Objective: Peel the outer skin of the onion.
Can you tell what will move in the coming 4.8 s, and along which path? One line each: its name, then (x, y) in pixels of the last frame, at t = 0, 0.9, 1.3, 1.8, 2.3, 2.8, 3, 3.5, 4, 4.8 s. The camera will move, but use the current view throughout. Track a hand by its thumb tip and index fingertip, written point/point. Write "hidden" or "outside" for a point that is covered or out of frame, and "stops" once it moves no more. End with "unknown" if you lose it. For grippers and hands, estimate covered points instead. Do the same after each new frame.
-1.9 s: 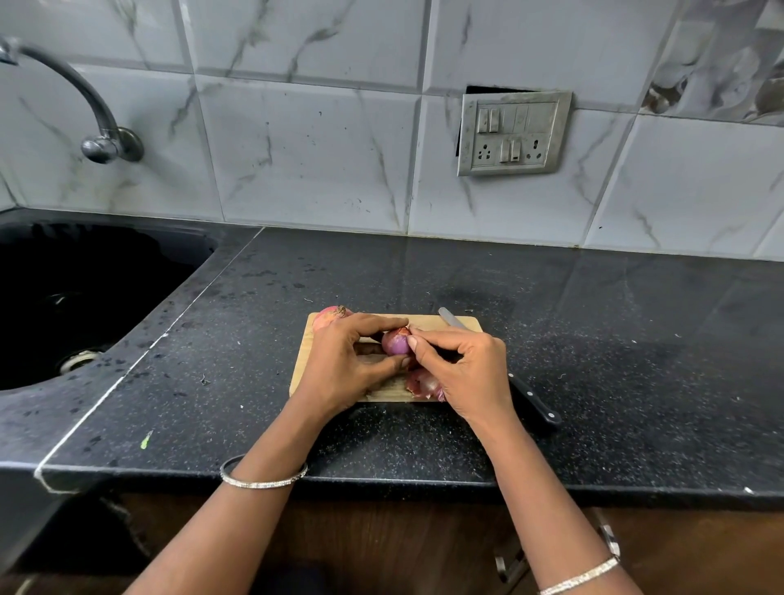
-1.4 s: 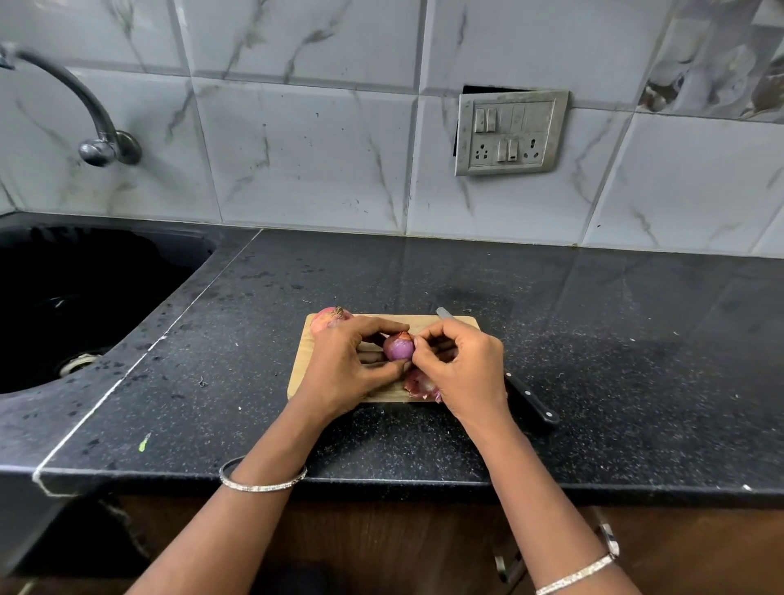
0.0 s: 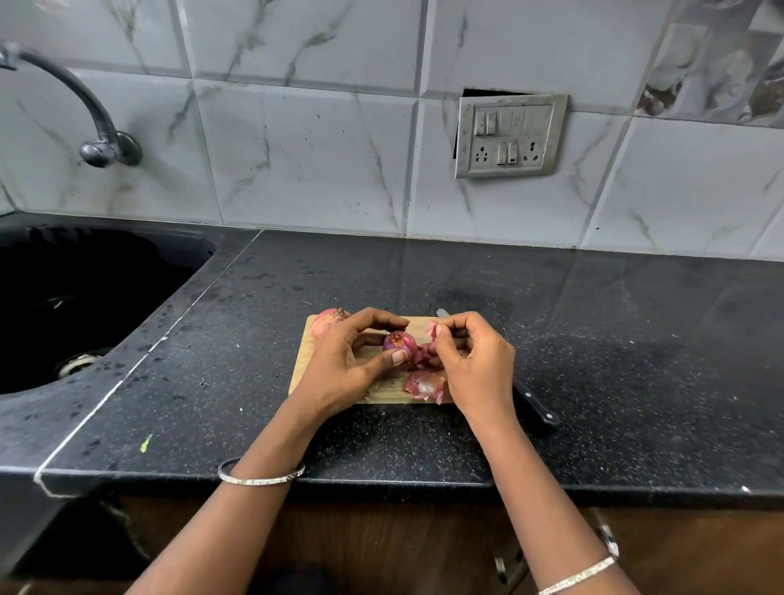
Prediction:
right hand: (440, 328)/(441, 327) (419, 338)/(416, 338) (441, 328)/(441, 325) (409, 336)/(408, 317) (420, 338)/(420, 339) (408, 341)/(406, 322) (417, 332)/(408, 322) (418, 335)/(409, 322) (430, 338)/(421, 323) (412, 341)/(412, 323)

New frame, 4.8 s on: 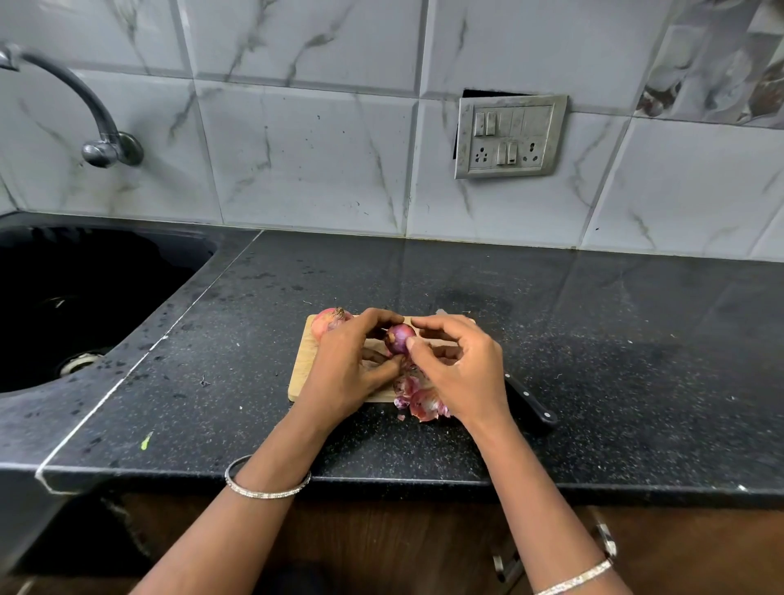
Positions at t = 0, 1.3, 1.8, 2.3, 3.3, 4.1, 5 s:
right hand: (411, 340)/(411, 322) (431, 334)/(427, 333) (451, 329)/(446, 324) (407, 339)/(409, 328) (414, 338)/(409, 333) (421, 338)/(419, 337) (434, 336)/(439, 312)

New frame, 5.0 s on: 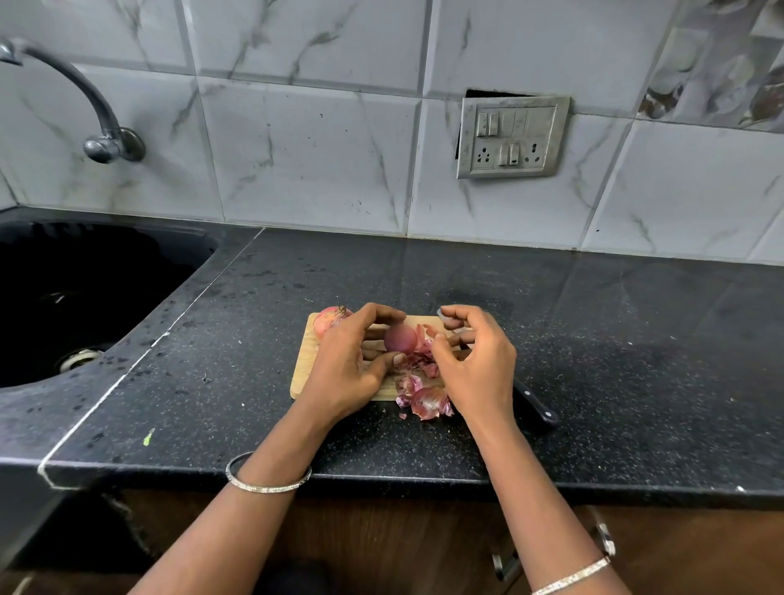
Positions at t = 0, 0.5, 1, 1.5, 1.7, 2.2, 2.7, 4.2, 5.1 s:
left hand: (401, 357)/(402, 319) (397, 361)/(402, 313) (394, 358)/(402, 312) (391, 362)/(402, 332) (396, 361)/(404, 332) (397, 359)/(399, 336) (391, 360)/(401, 331) (409, 352)/(404, 317) (402, 352)/(402, 318)
right hand: (436, 335)/(441, 312) (417, 336)/(411, 332) (412, 334)/(413, 324) (416, 338)/(411, 330) (422, 338)/(415, 334) (423, 336)/(422, 338) (413, 334)/(410, 322) (435, 334)/(427, 320) (418, 335)/(415, 324)

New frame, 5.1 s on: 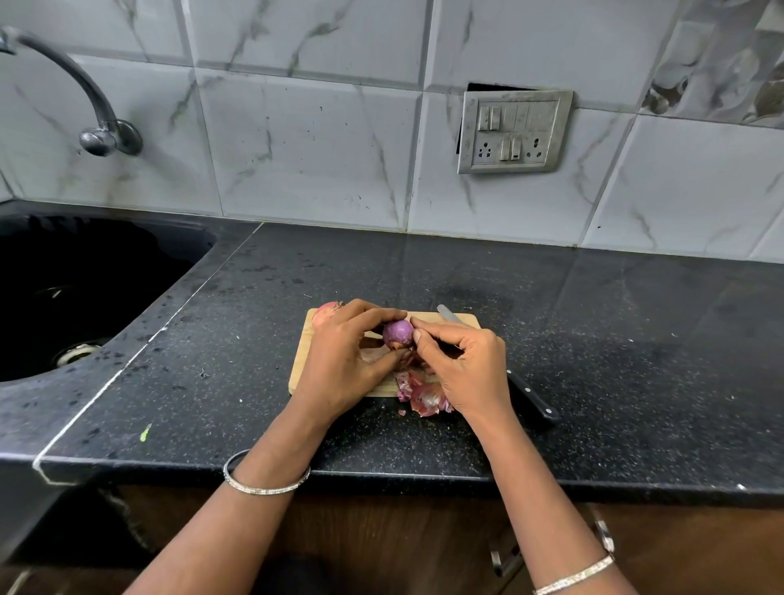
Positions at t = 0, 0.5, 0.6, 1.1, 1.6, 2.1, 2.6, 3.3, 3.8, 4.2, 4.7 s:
right hand: (417, 331)/(415, 320) (422, 333)/(416, 325) (423, 333)/(417, 330) (418, 336)/(416, 335) (410, 335)/(417, 331) (422, 329)/(421, 329) (420, 330)/(416, 320) (422, 334)/(417, 328) (428, 332)/(425, 332) (416, 331)/(413, 317) (414, 334)/(412, 326)

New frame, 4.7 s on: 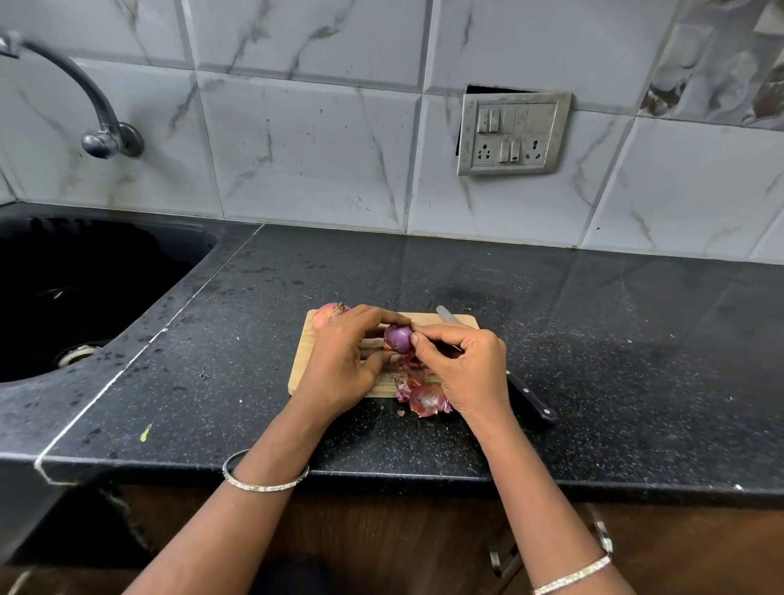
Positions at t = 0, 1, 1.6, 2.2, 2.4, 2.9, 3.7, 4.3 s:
left hand: (392, 355)/(405, 321) (397, 349)/(406, 312) (401, 346)/(398, 315) (383, 358)/(402, 326) (385, 359)/(404, 330) (392, 353)/(404, 315) (392, 325)/(401, 310) (396, 333)/(390, 316)
right hand: (413, 334)/(411, 327) (436, 334)/(432, 312) (422, 334)/(416, 326) (421, 332)/(417, 329) (423, 331)/(420, 332) (440, 338)/(425, 317) (416, 336)/(417, 321) (407, 345)/(408, 311)

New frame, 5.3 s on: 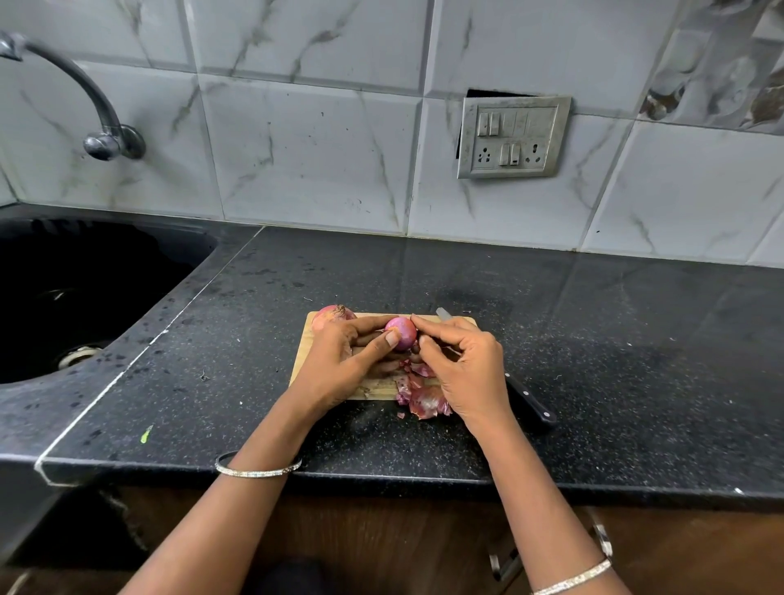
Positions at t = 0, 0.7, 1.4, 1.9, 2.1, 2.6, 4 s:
right hand: (427, 339)/(416, 319) (418, 337)/(411, 318) (407, 334)/(408, 321) (420, 338)/(414, 325) (426, 337)/(414, 328) (417, 340)/(414, 326) (440, 336)/(442, 332)

